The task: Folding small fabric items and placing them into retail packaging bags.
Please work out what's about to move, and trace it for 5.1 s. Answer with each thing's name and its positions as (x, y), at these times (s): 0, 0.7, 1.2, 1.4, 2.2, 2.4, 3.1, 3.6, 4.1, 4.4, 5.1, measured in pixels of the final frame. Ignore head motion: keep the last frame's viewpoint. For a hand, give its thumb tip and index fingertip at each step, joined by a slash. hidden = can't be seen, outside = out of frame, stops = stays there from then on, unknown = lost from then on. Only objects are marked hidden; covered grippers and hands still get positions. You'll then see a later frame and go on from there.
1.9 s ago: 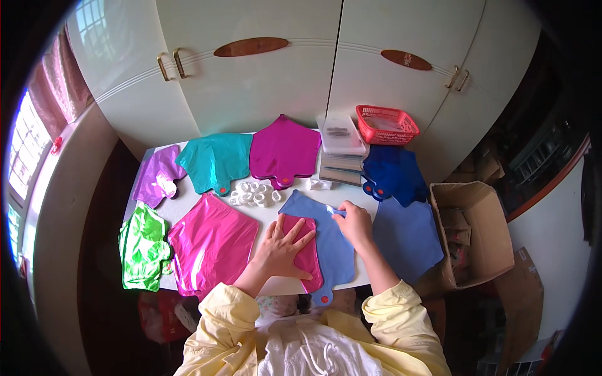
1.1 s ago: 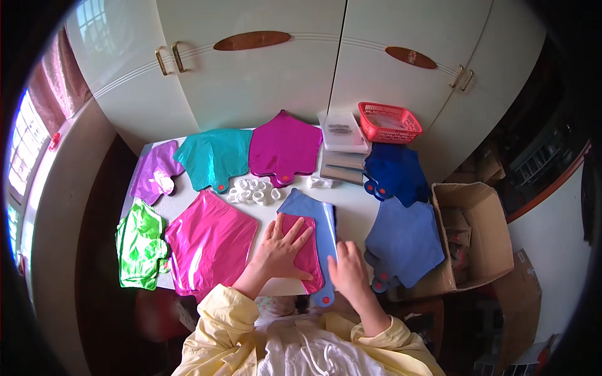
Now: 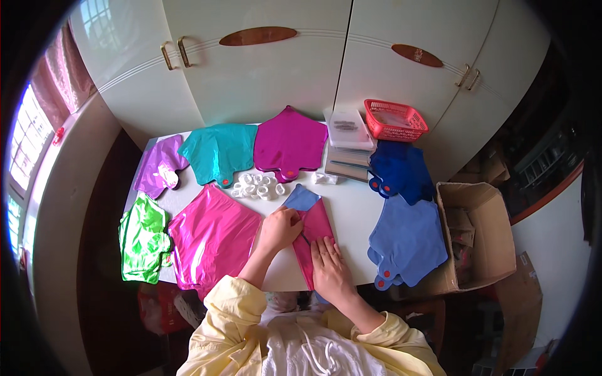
pink and blue foil balloon bundle: (313, 235) (312, 235) (312, 235) (309, 228) (312, 240) (313, 238) (311, 237) (310, 230) (314, 238) (313, 239) (315, 247)
left hand: (301, 224)/(295, 223) (294, 228)/(289, 226) (297, 228)/(295, 220) (322, 247)/(327, 237) (315, 217)/(315, 204) (310, 213)/(304, 203) (294, 225)/(287, 224) (315, 247)/(321, 239) (310, 232)/(316, 211) (308, 220)/(311, 197) (312, 222)/(310, 196)
right hand: (316, 264)/(316, 243) (315, 266)/(314, 248) (316, 267)/(314, 249) (316, 269)/(315, 252) (314, 271)/(313, 250) (315, 270)/(312, 249) (316, 269)/(313, 250) (315, 269)/(312, 252) (316, 271)/(312, 250) (315, 272)/(312, 252) (336, 247)/(330, 239)

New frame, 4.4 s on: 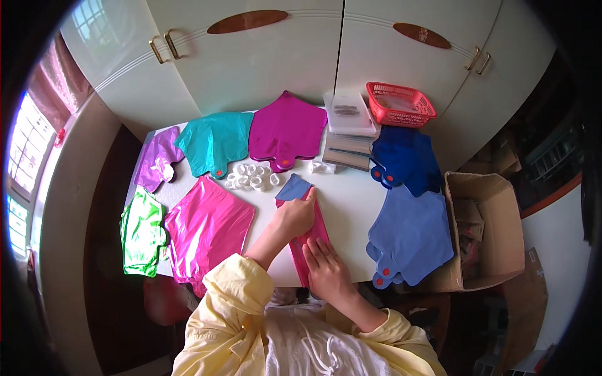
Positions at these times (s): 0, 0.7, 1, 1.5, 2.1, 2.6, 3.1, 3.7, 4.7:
left hand: (305, 212)/(308, 186) (309, 213)/(308, 186) (309, 209)/(310, 183) (310, 211)/(309, 183) (311, 211)/(311, 184) (314, 211)/(312, 181) (313, 211)/(311, 183) (290, 220)/(274, 185) (296, 237)/(281, 238)
right hand: (311, 267)/(308, 245) (333, 241)/(327, 232) (324, 205)/(330, 200) (326, 222)/(343, 205) (331, 253)/(351, 234) (334, 272)/(348, 249) (324, 266)/(318, 255) (318, 261)/(310, 248) (315, 255)/(306, 249)

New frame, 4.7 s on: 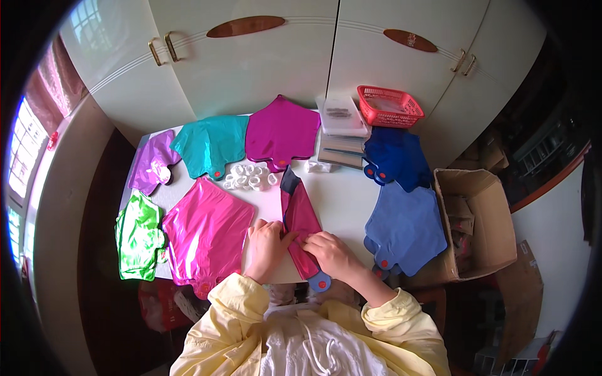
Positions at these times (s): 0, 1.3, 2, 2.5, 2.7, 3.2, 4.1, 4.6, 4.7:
pink and blue foil balloon bundle: (302, 227) (300, 230) (302, 237) (299, 232) (301, 237) (315, 254) (319, 262) (320, 266) (320, 269)
left hand: (295, 234)/(280, 236) (293, 237)/(279, 237) (285, 243)/(279, 240) (287, 240)/(274, 242) (286, 243)/(282, 238) (285, 248)/(296, 235) (286, 254)/(296, 237) (296, 285)/(303, 257) (293, 281)/(303, 261)
right hand: (314, 251)/(305, 246) (308, 247)/(311, 237) (310, 249)/(314, 236) (311, 249)/(313, 234) (311, 250)/(313, 234) (313, 261)/(317, 235) (322, 238)/(307, 234) (325, 246)/(310, 238) (329, 250)/(311, 241)

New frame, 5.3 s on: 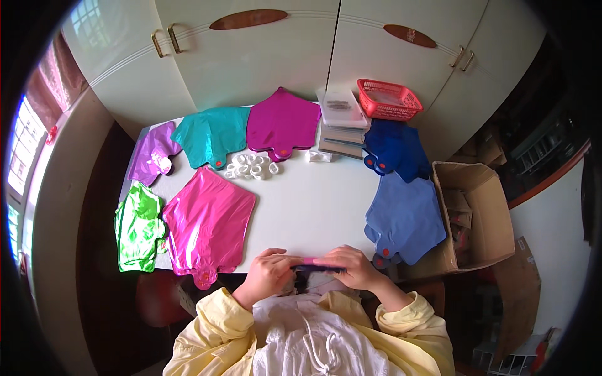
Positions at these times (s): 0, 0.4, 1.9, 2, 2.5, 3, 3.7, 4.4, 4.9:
pink and blue foil balloon bundle: (314, 264) (310, 255) (307, 252) (307, 252) (312, 237) (312, 234) (316, 239) stops
left hand: (295, 269)/(296, 264) (294, 258)/(291, 261) (287, 253)/(287, 252) (288, 249)/(288, 248) (294, 229)/(290, 223) (293, 226)/(289, 218) (289, 239)/(295, 233) (290, 244)/(292, 239) (292, 249)/(291, 240)
right hand: (325, 268)/(321, 260) (323, 252)/(327, 260) (324, 244)/(329, 244) (321, 244)/(323, 241) (321, 218)/(329, 222) (320, 216)/(323, 211) (325, 214)/(323, 211) (318, 227)/(315, 219) (321, 233)/(316, 223)

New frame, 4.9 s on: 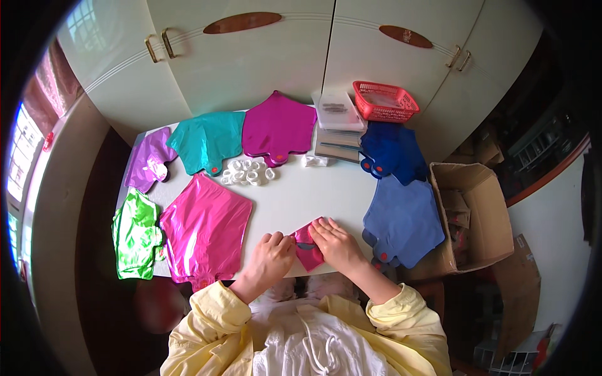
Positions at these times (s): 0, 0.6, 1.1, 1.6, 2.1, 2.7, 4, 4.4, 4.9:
pink and blue foil balloon bundle: (311, 245) (310, 247) (307, 245) (305, 246) (304, 245) (305, 245) (315, 272) (307, 229) (302, 231)
cardboard backing card with blue flap: hidden hidden hidden (337, 152) (337, 149) (337, 150) (304, 218) (298, 228) (307, 226)
left hand: (289, 255)/(288, 246) (310, 277)/(296, 236) (285, 243)/(280, 216) (324, 161)/(327, 155) (328, 154)/(323, 149) (330, 155)/(325, 150) (270, 245)/(278, 239) (274, 269)/(270, 252) (289, 273)/(285, 245)
right hand: (319, 238)/(313, 228) (320, 240)/(313, 226) (308, 253)/(307, 227) (298, 264)/(301, 235) (298, 263)/(302, 235) (298, 263)/(302, 235) (323, 279)/(316, 266) (309, 228)/(307, 215) (298, 226)/(300, 211)

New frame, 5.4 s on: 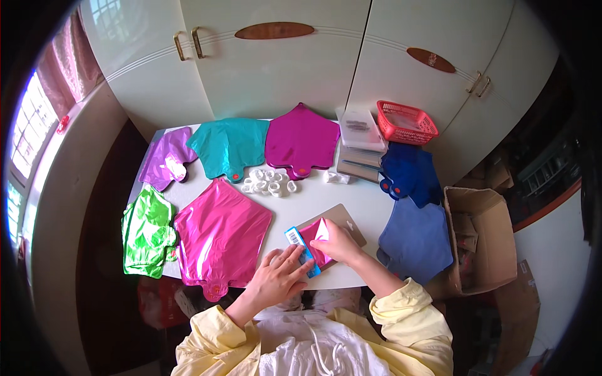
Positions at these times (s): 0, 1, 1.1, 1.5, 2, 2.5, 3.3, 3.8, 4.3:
small white ribbon coil: hidden hidden hidden hidden (281, 189) (303, 199) (321, 228) hidden hidden
left hand: (304, 285)/(312, 261) (307, 290)/(319, 264) (310, 295)/(322, 267) (318, 303)/(324, 271) (326, 304)/(333, 268) (326, 302)/(333, 269) unknown
right hand: (311, 241)/(319, 225) (318, 244)/(312, 219) (322, 234)/(314, 214) (337, 252)/(311, 227) (280, 196)/(283, 189) (304, 201)/(308, 201) (320, 231)/(317, 223) (318, 231)/(319, 234) (304, 224)/(306, 212)

